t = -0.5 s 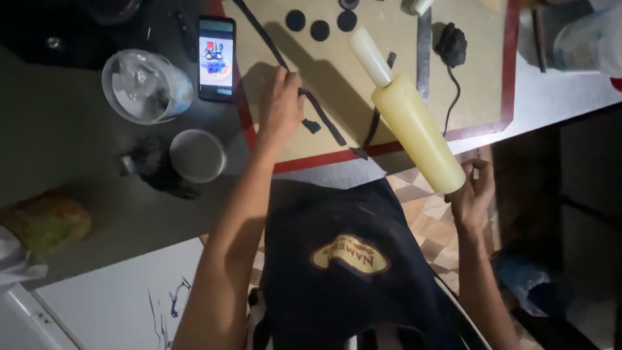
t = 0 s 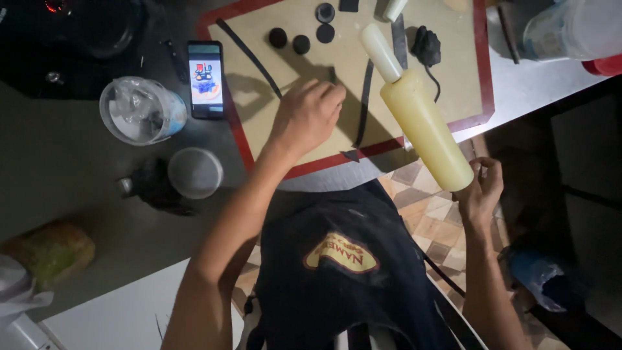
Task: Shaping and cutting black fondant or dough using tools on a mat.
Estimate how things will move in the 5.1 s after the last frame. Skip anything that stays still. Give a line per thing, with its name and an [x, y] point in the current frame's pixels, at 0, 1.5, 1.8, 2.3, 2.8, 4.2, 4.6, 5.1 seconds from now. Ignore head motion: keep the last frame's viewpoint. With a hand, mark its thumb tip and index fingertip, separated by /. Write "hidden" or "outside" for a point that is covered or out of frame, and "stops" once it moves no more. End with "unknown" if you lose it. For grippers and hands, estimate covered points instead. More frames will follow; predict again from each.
pale yellow rolling pin: [428, 129] [368, 117] [384, 72] [360, 144] [375, 124] [376, 117] [392, 72] [363, 170]
black fondant strip: [332, 78] [345, 100] stops
left hand: [338, 104]/[334, 101] [298, 96]/[292, 86] [313, 43]/[305, 36] [293, 129]/[287, 117] [306, 107]/[298, 95] [307, 103]/[299, 92] [320, 46]/[313, 40] [301, 157]/[295, 146]
right hand: [470, 162]/[471, 163] [430, 105]/[432, 102] [457, 62]/[459, 58] [421, 129]/[424, 128] [442, 111]/[446, 107] [444, 102]/[451, 97] [467, 58]/[472, 57] [426, 158]/[430, 150]

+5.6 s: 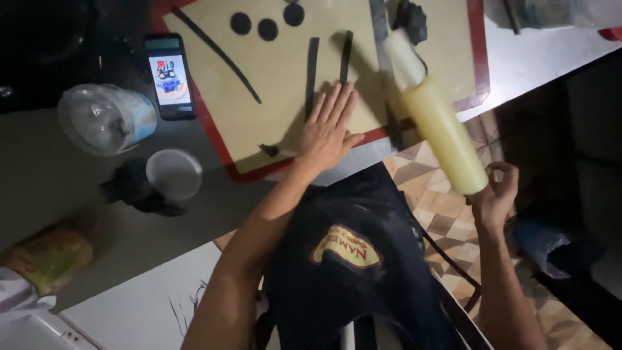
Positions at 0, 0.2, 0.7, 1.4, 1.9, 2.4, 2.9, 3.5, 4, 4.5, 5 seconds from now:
pale yellow rolling pin: [444, 136] [471, 94] [476, 32] stops
black fondant strip: [311, 86] [311, 86] [309, 101] [280, 84] [239, 63] [198, 27] [197, 37] stops
black fondant strip: [344, 76] [344, 76] [344, 76] [344, 76] [344, 76] [344, 76] [340, 61] [290, 62] [220, 55] [281, 57] [281, 57]
small black fondant scrap: [269, 150] [269, 150] [269, 150] [269, 150] [269, 150] [269, 150] [269, 150] [269, 150] [269, 150] [307, 152] [345, 154]
triangular black fondant scrap: [341, 145] [341, 145] [341, 145] hidden hidden hidden hidden hidden hidden hidden [394, 118]
left hand: [362, 136]/[349, 91] [360, 156]/[351, 113] [314, 146]/[294, 127] [303, 131]/[297, 129] [291, 67]/[290, 63] [277, 72]/[278, 76] [335, 109]/[321, 102] [304, 87]/[309, 85] [237, 102]/[250, 106] [200, 128]/[199, 84] [349, 139]/[348, 128]
right hand: [474, 175]/[486, 166] [481, 148]/[495, 143] [498, 106]/[508, 93] [305, 42]/[292, 37] [246, 35]/[243, 38] outside [346, 28]/[329, 19] [241, 45]/[238, 46] [153, 9]/[137, 0] [295, 146]/[289, 111] [390, 135]/[396, 112]

